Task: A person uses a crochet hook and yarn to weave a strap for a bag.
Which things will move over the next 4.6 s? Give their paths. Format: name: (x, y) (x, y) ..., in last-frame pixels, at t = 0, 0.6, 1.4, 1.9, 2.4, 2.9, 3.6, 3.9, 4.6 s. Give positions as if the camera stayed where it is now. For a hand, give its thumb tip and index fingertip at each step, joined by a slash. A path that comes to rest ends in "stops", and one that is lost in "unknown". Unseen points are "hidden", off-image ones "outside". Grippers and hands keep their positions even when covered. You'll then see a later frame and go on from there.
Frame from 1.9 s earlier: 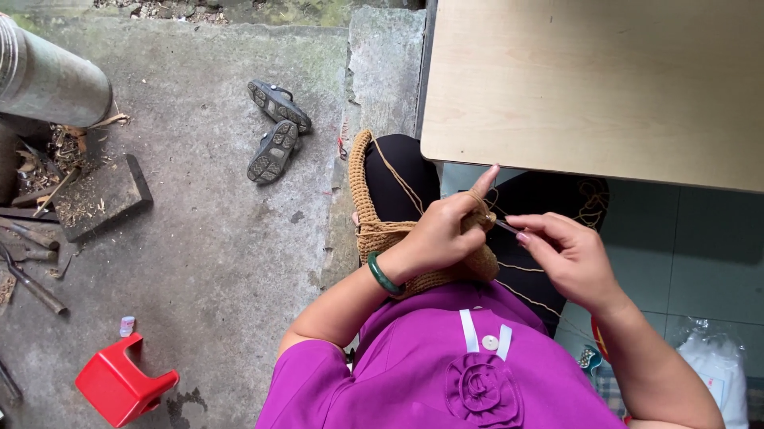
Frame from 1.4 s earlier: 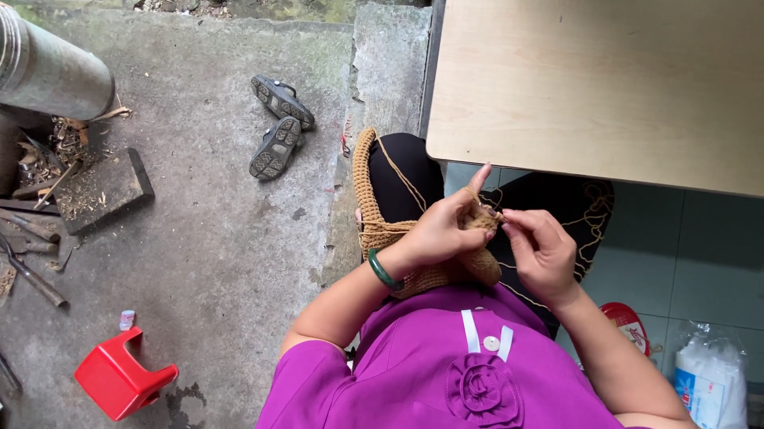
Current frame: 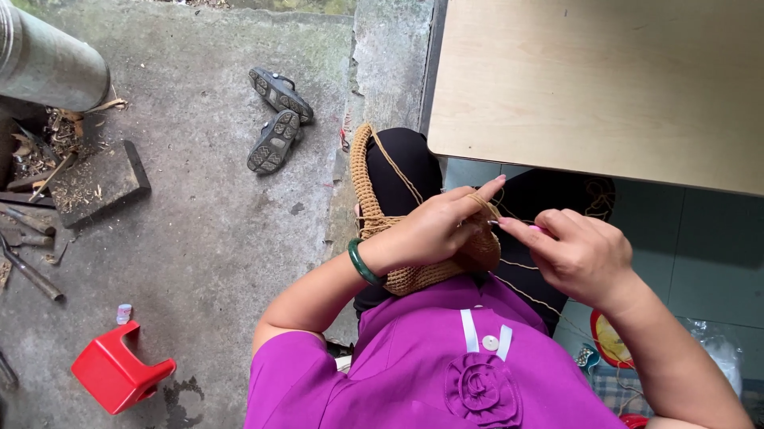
tan crocheted bag with strap and yarn: (424, 267) (422, 252) (427, 261) (434, 266) (432, 267) (425, 248) (431, 263) (427, 258) (395, 211)
crochet hook with pink handle: (523, 225) (523, 225) (505, 222) (516, 221) (524, 230) (510, 221) (524, 231) (526, 241) (419, 249)
left hand: (470, 228)/(502, 178) (481, 220)/(506, 171) (492, 230)/(473, 150) (496, 224)/(500, 164) (493, 235)/(513, 161) (499, 231)/(501, 172) (486, 246)/(508, 188) (469, 248)/(479, 245) (403, 246)/(381, 211)
right hand: (534, 229)/(505, 216) (537, 224)/(506, 204) (507, 226)/(514, 211) (527, 230)/(518, 222) (531, 237)/(513, 217) (519, 223)/(514, 201) (538, 235)/(529, 231) (549, 246)/(532, 239) (423, 259)/(396, 265)

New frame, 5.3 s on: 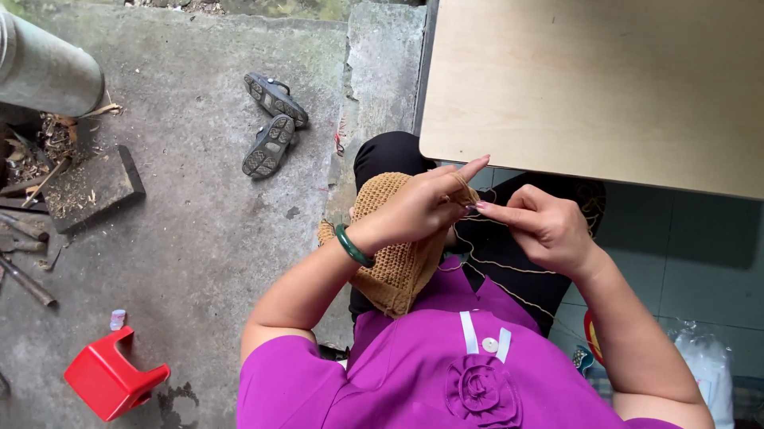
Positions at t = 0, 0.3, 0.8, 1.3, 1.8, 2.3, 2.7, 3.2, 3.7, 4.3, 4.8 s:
tan crocheted bag with strap and yarn: (396, 248) (392, 242) (384, 227) (384, 227) (385, 229) (394, 231) (397, 234) (404, 243) stops
crochet hook with pink handle: (492, 211) (498, 213) (490, 212) (487, 210) (484, 224) (492, 219) (502, 228) (506, 235) (510, 239) (498, 236) (494, 211)
left hand: (465, 210)/(487, 161) (468, 213)/(481, 186) (467, 203)/(478, 162) (470, 202)/(478, 171) (472, 220)/(449, 152) (473, 228)/(440, 141) (471, 230)/(460, 148) (481, 250)/(488, 159) (469, 250)/(496, 166) (483, 246)/(492, 224) (483, 250)/(472, 233)
right hand: (509, 217)/(483, 207) (506, 216)/(478, 208) (498, 226)/(475, 207) (492, 224)/(475, 202) (487, 221)/(484, 205) (496, 226)/(490, 220) (516, 235)/(507, 231) (511, 240)/(508, 234) (526, 244)/(516, 238) (506, 238)/(494, 215) (505, 212)/(494, 207)

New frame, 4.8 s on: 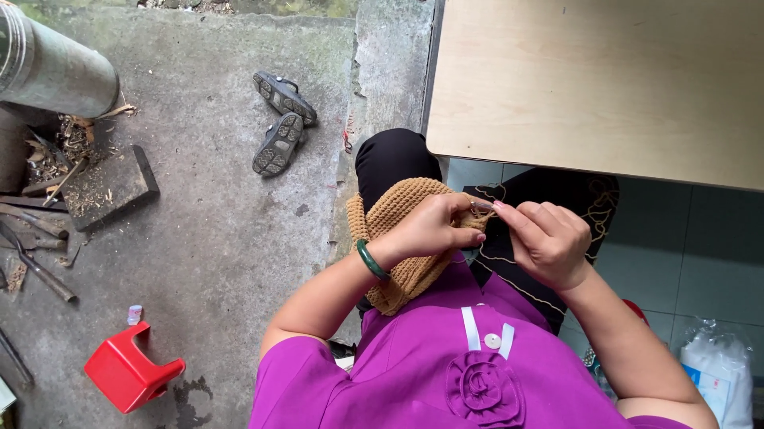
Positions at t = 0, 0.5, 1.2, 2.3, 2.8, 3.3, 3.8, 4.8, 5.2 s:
tan crocheted bag with strap and yarn: (408, 243) (412, 248) (416, 251) (404, 225) (402, 231) (400, 232) (400, 236) stops
crochet hook with pink handle: (497, 209) (494, 213) (486, 227) (496, 230) (503, 225) (509, 231) (510, 238) (495, 211) (480, 232)
left hand: (486, 248)/(475, 231) (464, 198)/(474, 216) (444, 185)/(443, 188) (488, 232)/(486, 181) (478, 229)/(455, 160) (473, 231)/(461, 161) (467, 232)/(476, 170) (476, 243)/(480, 194) (467, 197)/(477, 170)
right hand: (508, 210)/(497, 204) (491, 220)/(480, 207) (486, 235)/(480, 239) (503, 225)/(493, 204) (502, 232)/(506, 226) (520, 239)/(509, 232) (527, 246)/(514, 242) (500, 216)/(492, 208) (482, 246)/(472, 220)

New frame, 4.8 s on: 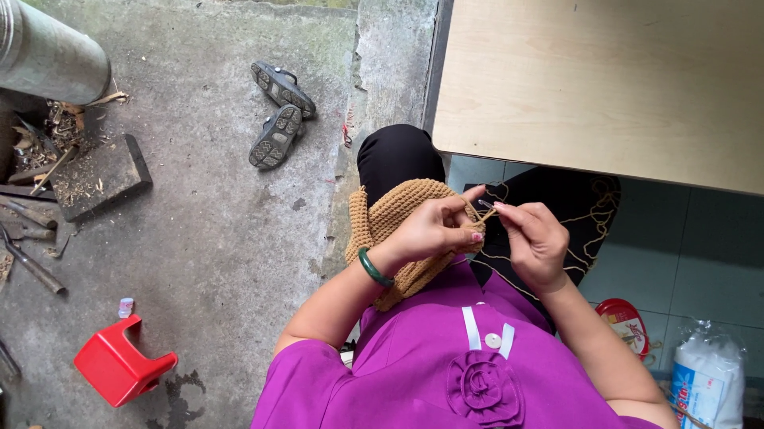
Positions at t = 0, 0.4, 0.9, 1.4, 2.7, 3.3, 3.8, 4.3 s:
tan crocheted bag with strap and yarn: (403, 235) (402, 235) (415, 248) (409, 243) (404, 229) stops
crochet hook with pink handle: (497, 210) (481, 230) (487, 234) (493, 226) (519, 234) (510, 240) (496, 237) (498, 229)
left hand: (477, 242)/(482, 192) (469, 195)/(480, 168) (433, 197)/(424, 195) (449, 226)/(459, 223) (480, 239)/(488, 182) (480, 225)/(492, 193) (487, 226)/(492, 190) (479, 237)/(478, 176)
right hand: (502, 215)/(494, 207) (482, 244)/(473, 218) (490, 237)/(477, 241) (499, 231)/(488, 212) (531, 232)/(494, 223) (513, 245)/(485, 224) (497, 239)/(497, 225) (497, 234)/(496, 228)

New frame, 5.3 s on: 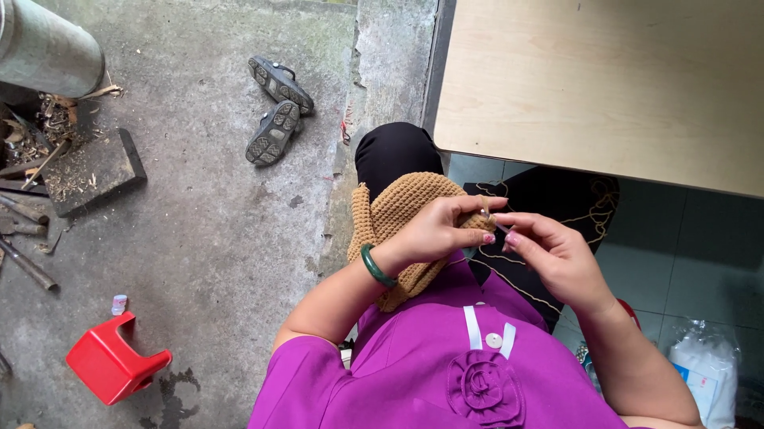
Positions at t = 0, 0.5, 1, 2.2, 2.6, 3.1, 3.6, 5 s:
crochet hook with pink handle: (507, 232) (496, 221) (501, 230) (489, 232) (503, 234) (508, 244) (518, 249) (518, 206)
left hand: (486, 240)/(486, 225) (485, 244)/(487, 227) (484, 246)/(497, 215) (479, 233)/(481, 179) (473, 242)/(485, 194) (468, 246)/(494, 213) (470, 248)/(496, 222) (479, 206)/(498, 165)
right hand: (509, 238)/(496, 216) (509, 236)/(491, 218) (513, 242)/(494, 227) (496, 234)/(491, 211) (510, 241)/(502, 235) (524, 251)/(516, 248) (528, 253)/(520, 243) (529, 206)/(501, 196)

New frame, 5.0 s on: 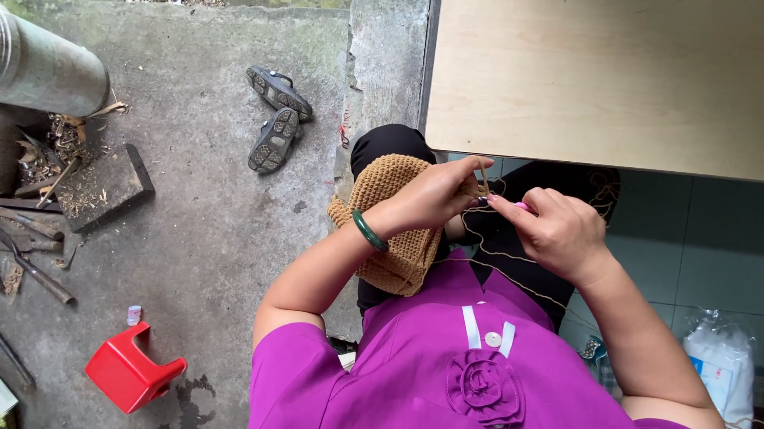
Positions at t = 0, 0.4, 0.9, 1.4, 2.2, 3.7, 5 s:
tan crocheted bag with strap and yarn: (394, 223) (386, 215) (384, 214) (386, 216) (390, 215) (404, 232) (407, 238)
crochet hook with pink handle: (511, 204) (508, 201) (485, 200) (498, 203) (498, 212) (492, 196) (501, 185)
left hand: (472, 205)/(490, 164) (473, 196)/(483, 156) (469, 202)/(473, 166) (474, 207)/(480, 158) (487, 216)/(498, 191) (479, 198)/(481, 189) (467, 191)/(496, 145)
right hand: (522, 204)/(493, 195) (512, 208)/(488, 188) (488, 202)/(490, 194) (506, 214)/(496, 204) (502, 214)/(499, 192) (496, 211)/(486, 192) (506, 189)/(492, 176)

